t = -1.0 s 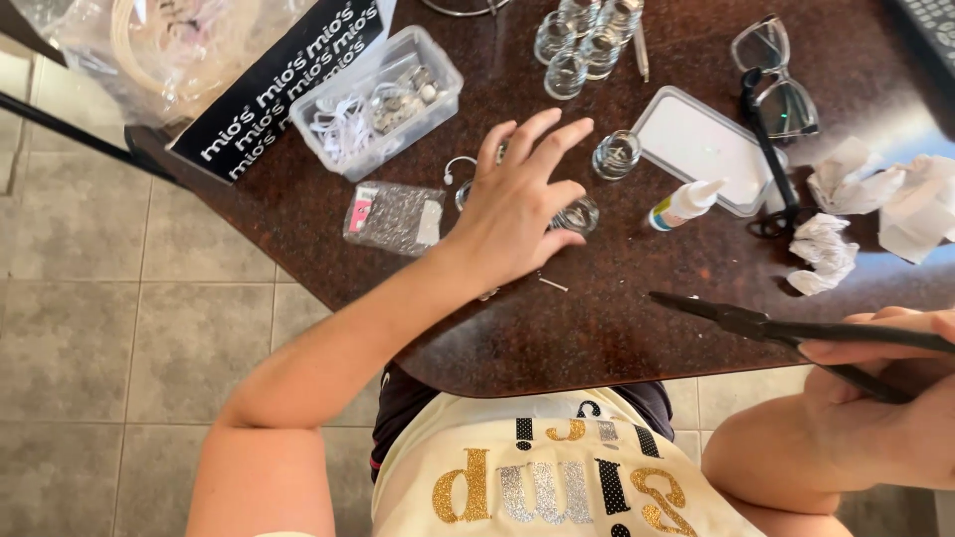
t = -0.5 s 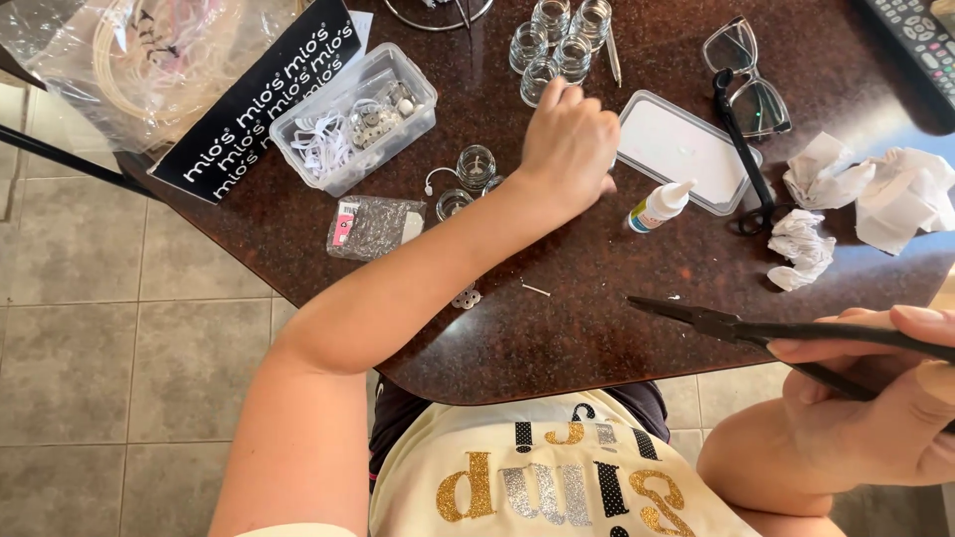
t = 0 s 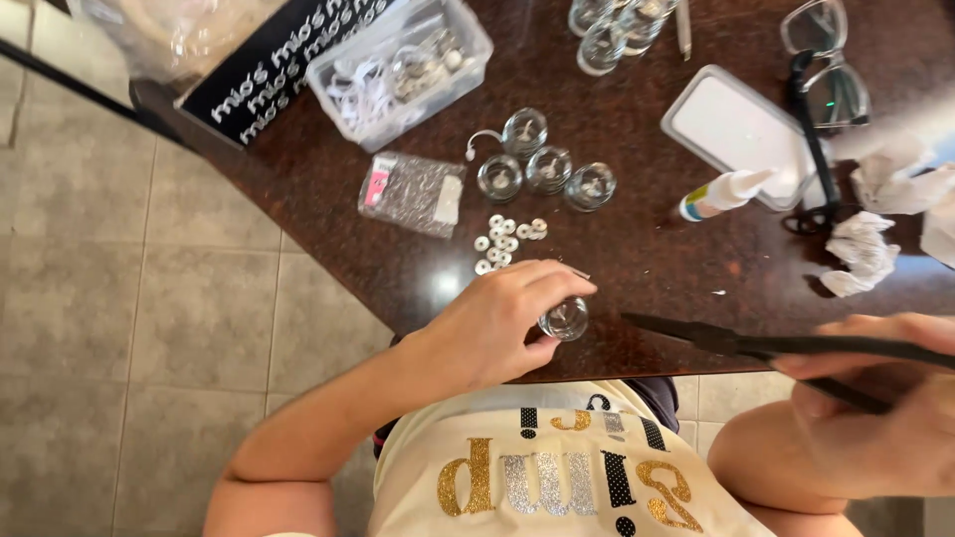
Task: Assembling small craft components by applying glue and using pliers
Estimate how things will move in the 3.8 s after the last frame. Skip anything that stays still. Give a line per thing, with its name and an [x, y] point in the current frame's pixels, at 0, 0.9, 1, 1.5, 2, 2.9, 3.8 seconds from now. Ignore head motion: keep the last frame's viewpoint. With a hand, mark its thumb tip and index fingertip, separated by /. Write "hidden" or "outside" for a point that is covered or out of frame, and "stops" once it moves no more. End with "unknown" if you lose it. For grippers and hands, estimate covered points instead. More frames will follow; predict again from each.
black needle-nose pliers: [776, 349] [597, 297] [593, 298] [589, 296] [588, 308] [573, 335] [729, 378]
small glass jar with wick: [563, 316] [549, 323] stops
left hand: [549, 336]/[590, 296] [556, 354]/[563, 275] [549, 355]/[567, 274] [563, 366]/[569, 280] stops
right hand: [830, 349]/[813, 351] [611, 304]/[578, 279] [611, 302]/[577, 284] [603, 298]/[570, 287] [598, 313]/[566, 295] [574, 333]/[550, 330] [804, 388]/[749, 392]

